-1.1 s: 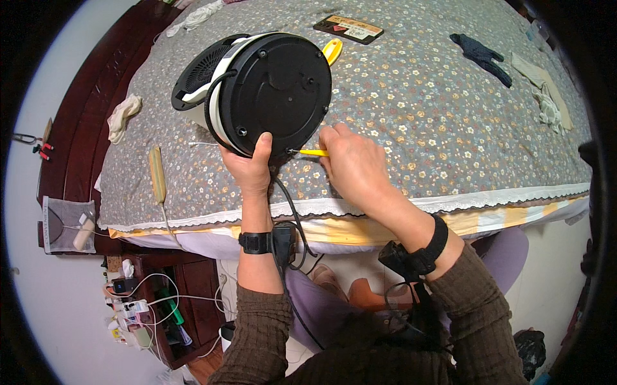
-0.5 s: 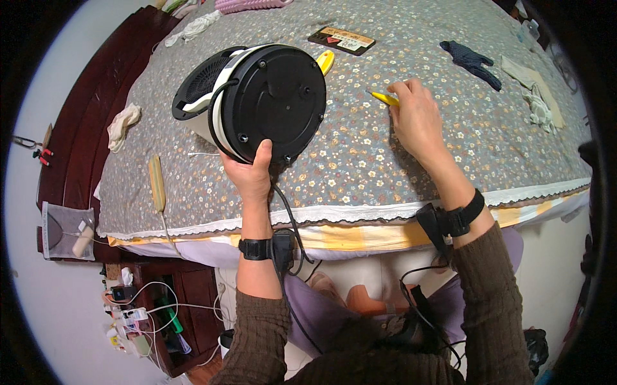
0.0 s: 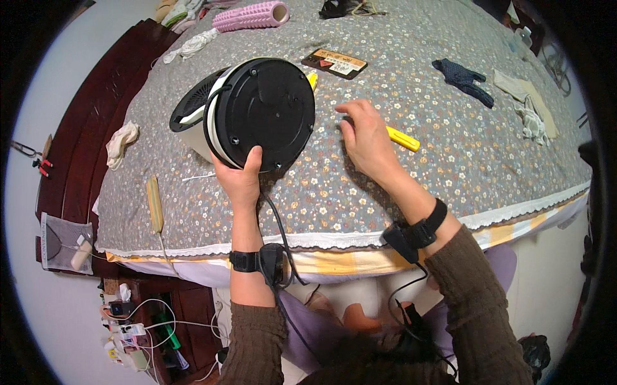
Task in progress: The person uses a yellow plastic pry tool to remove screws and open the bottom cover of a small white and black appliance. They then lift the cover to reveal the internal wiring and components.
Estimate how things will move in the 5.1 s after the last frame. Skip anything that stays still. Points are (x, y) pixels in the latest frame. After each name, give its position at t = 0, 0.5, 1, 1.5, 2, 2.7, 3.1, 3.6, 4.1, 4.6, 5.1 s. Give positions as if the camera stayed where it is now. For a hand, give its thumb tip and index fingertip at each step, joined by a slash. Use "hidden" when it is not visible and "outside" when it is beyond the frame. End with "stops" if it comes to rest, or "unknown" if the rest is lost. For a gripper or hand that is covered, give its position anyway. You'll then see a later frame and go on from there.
white and black fan appliance: (239, 114) (240, 122) (240, 124) (241, 123) (241, 123) (249, 120) (253, 114) (247, 120) (240, 121) (246, 121) (248, 122)
round black bottom cover: (266, 115) (265, 127) (265, 127) (265, 127) (268, 128) (270, 131) (274, 127) (283, 123) (375, 66) (415, 85) (412, 89)
left hand: (259, 146)/(223, 130) (269, 176)/(197, 159) (257, 166)/(216, 154) (261, 160)/(215, 150) (285, 175)/(221, 153) (288, 181)/(219, 156) (291, 182)/(221, 153) (300, 186)/(222, 152) (293, 182)/(199, 159) (224, 176)/(200, 155) (221, 164)/(208, 146)
right hand: (342, 123)/(341, 109) (320, 113)/(309, 100) (319, 114)/(311, 105) (320, 114)/(310, 107) (322, 116)/(310, 112) (325, 107)/(315, 108) (329, 102)/(321, 105) (337, 100)/(328, 103) (429, 70)/(420, 73) (458, 83)/(454, 92) (442, 89)/(448, 77)

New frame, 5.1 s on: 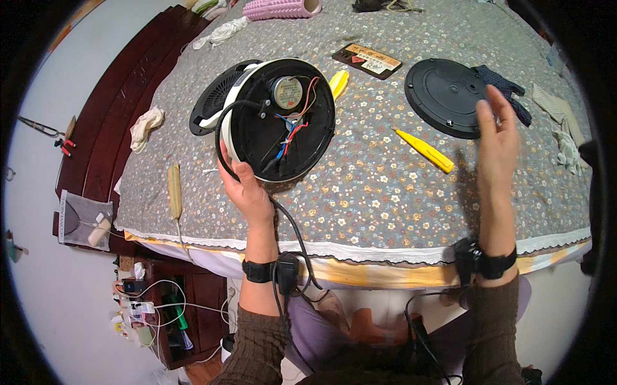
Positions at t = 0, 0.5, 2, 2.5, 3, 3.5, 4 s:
white and black fan appliance: (270, 119) (268, 118) (224, 125) (229, 122) (226, 123) (229, 123) (231, 121)
left hand: (238, 162)/(228, 140) (227, 149)/(234, 146) (189, 170)/(170, 143) (185, 174)/(174, 140) (198, 182)/(171, 139) (201, 184)/(171, 139) (203, 175)/(175, 140)
right hand: (479, 101)/(486, 88) (350, 134)/(360, 120) (273, 137)/(284, 121) (279, 133)/(289, 121) stops

